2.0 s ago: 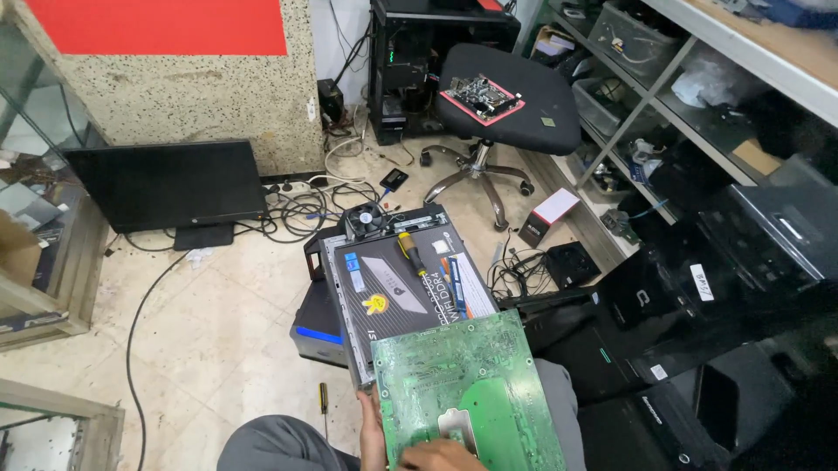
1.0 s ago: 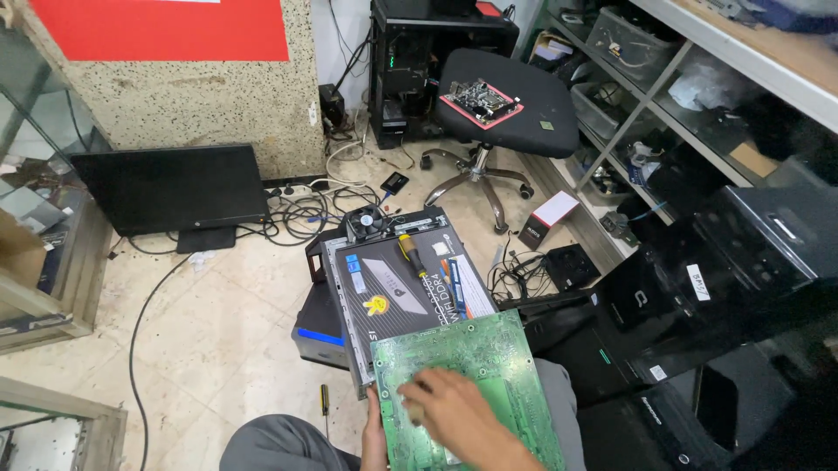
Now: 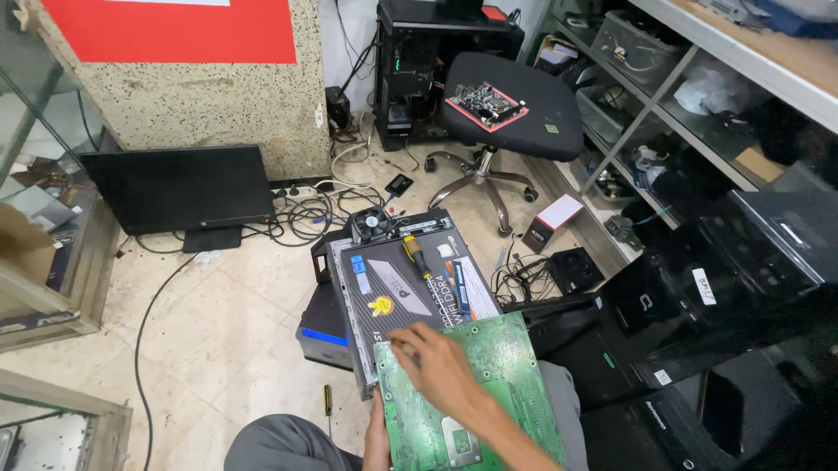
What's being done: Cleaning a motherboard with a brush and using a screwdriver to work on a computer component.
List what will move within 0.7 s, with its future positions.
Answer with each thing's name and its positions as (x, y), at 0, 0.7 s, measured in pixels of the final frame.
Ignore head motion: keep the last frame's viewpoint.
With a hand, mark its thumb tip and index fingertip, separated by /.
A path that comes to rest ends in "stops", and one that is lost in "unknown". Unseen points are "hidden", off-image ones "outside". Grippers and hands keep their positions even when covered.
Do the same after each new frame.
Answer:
wooden-handled paintbrush: (407, 351) (447, 344)
right hand: (395, 350)/(389, 337) (435, 337)/(431, 324)

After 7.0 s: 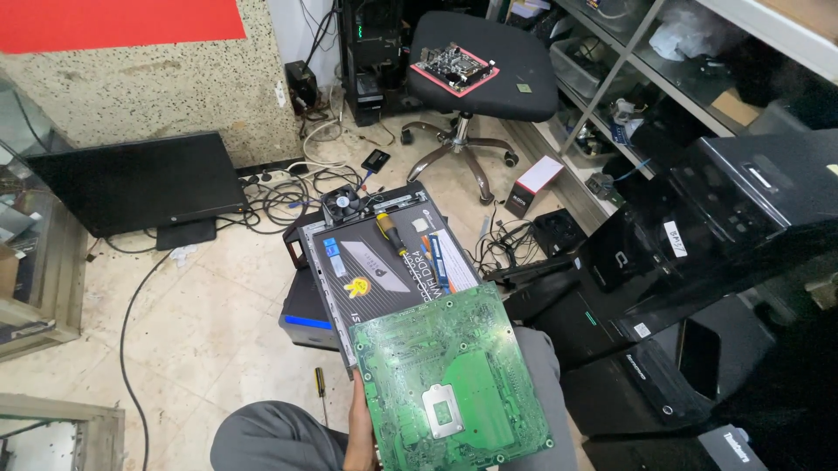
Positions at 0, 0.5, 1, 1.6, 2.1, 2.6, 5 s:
wooden-handled paintbrush: hidden hidden (448, 450) (416, 388) (403, 404) (408, 375) (411, 391)
left hand: (353, 372)/(352, 373) (354, 370)/(354, 374) (357, 371)/(360, 372) (355, 368)/(364, 373) (355, 368)/(370, 372) (353, 368)/(366, 370) (360, 365)/(371, 362)

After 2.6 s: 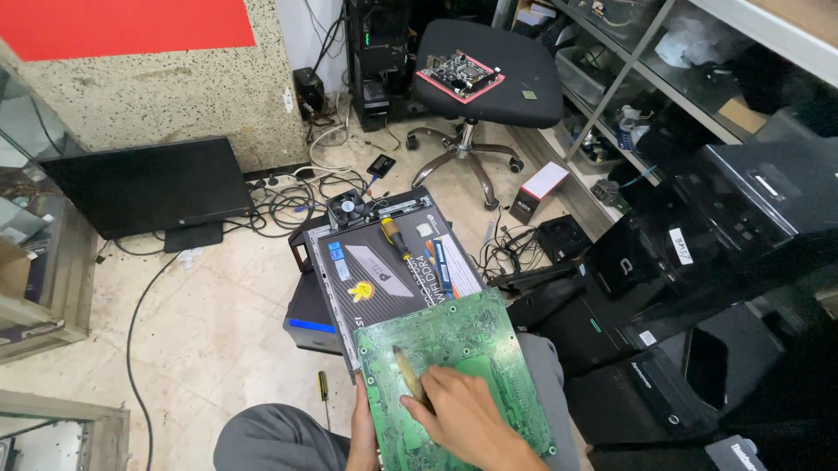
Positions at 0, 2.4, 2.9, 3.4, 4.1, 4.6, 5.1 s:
wooden-handled paintbrush: (412, 381) (416, 397) (416, 397) (416, 397) (385, 402) (421, 384) (411, 363)
left hand: (357, 373)/(370, 375) (364, 370)/(376, 368) (356, 376)/(366, 373) (356, 368)/(357, 381) (358, 373)/(391, 378) (359, 379)/(383, 364) (358, 381)/(362, 377)

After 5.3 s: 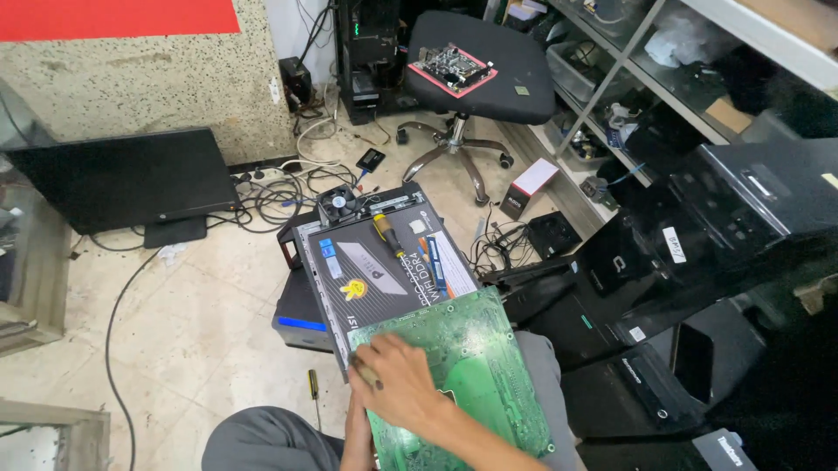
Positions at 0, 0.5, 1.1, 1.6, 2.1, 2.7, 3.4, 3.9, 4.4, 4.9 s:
green motherboard: (446, 387) (449, 391) (442, 386) (442, 397) (460, 398) (480, 407) (474, 423) outside outside outside
wooden-handled paintbrush: (368, 374) (512, 302) (540, 406) (575, 432) outside (466, 368) (641, 381) (614, 392) (601, 443) (602, 439)
left hand: (353, 382)/(358, 368) (353, 378)/(352, 373) (352, 378)/(357, 368) (357, 401)/(337, 384) (381, 398)/(371, 389) (387, 402)/(406, 403) (398, 423)/(400, 432) outside outside outside
right hand: (356, 364)/(363, 366) (486, 298)/(500, 310) (513, 396)/(531, 401) (537, 417)/(557, 429) (512, 464)/outside (432, 372)/(449, 378) (621, 404)/(634, 393) (634, 400)/(588, 406) outside/(611, 470) outside

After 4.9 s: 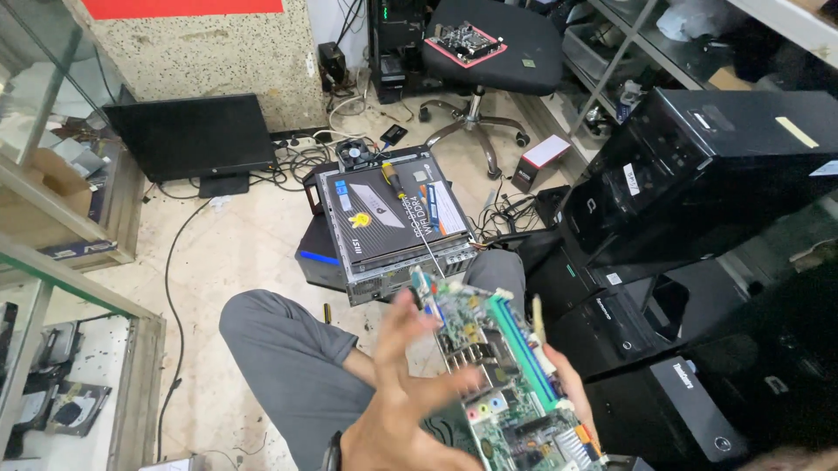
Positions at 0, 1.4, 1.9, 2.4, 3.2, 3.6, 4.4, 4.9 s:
green motherboard: (504, 379) (428, 358) (417, 361) (392, 348) (358, 305) (363, 276) (356, 249) (362, 240)
wooden-handled paintbrush: (538, 323) (510, 348) (515, 349) (501, 316) (501, 288) (490, 254) (472, 240) (431, 253)
left hand: outside/(470, 367) (376, 416)/(361, 409) (372, 424)/(372, 397) (351, 429)/(322, 431) (308, 398)/(320, 404) (320, 366)/(328, 366) (316, 335)/(293, 313) (356, 342)/(350, 328)
right hand: (532, 418)/(543, 368) (486, 337)/(483, 330) (493, 343)/(489, 335) (481, 304)/(477, 299) (479, 284)/(473, 273) (472, 248)/(467, 240) (451, 235)/(449, 230) (413, 242)/(414, 240)

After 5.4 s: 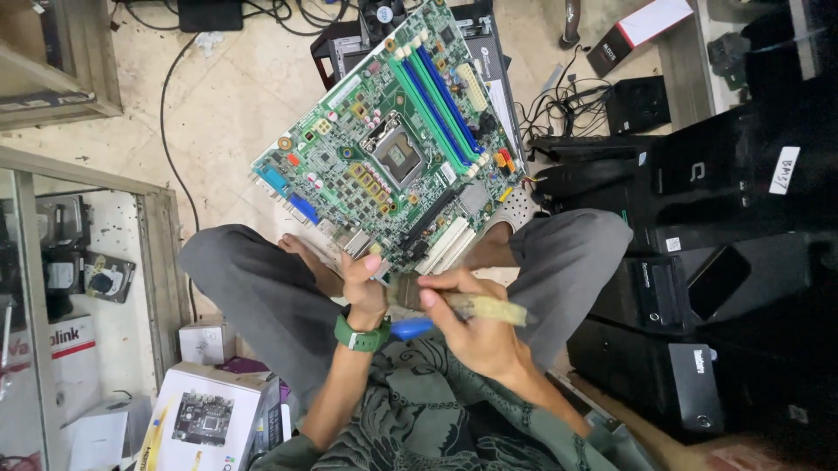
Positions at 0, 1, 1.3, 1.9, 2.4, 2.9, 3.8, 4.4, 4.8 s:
green motherboard: (393, 150) (443, 196) (438, 200) (437, 198) (384, 184) (387, 178) (426, 177) (413, 169) (389, 156)
wooden-handled paintbrush: (458, 304) (443, 253) (470, 211) (519, 192) (480, 252) (535, 246) (445, 263) (431, 280) (416, 317)
left hand: (369, 270)/(366, 253) (415, 279)/(409, 238) (412, 283)/(396, 249) (397, 289)/(382, 259) (352, 260)/(323, 237) (346, 248)/(322, 216) (355, 250)/(355, 222) (329, 239)/(335, 216) (310, 247)/(286, 244)
right hand: (429, 286)/(428, 278) (399, 228)/(394, 217) (428, 210)/(424, 197) (489, 176)/(488, 165) (456, 249)/(448, 236) (520, 248)/(518, 236) (445, 249)/(425, 249) (418, 267)/(407, 280) (399, 309)/(385, 311)

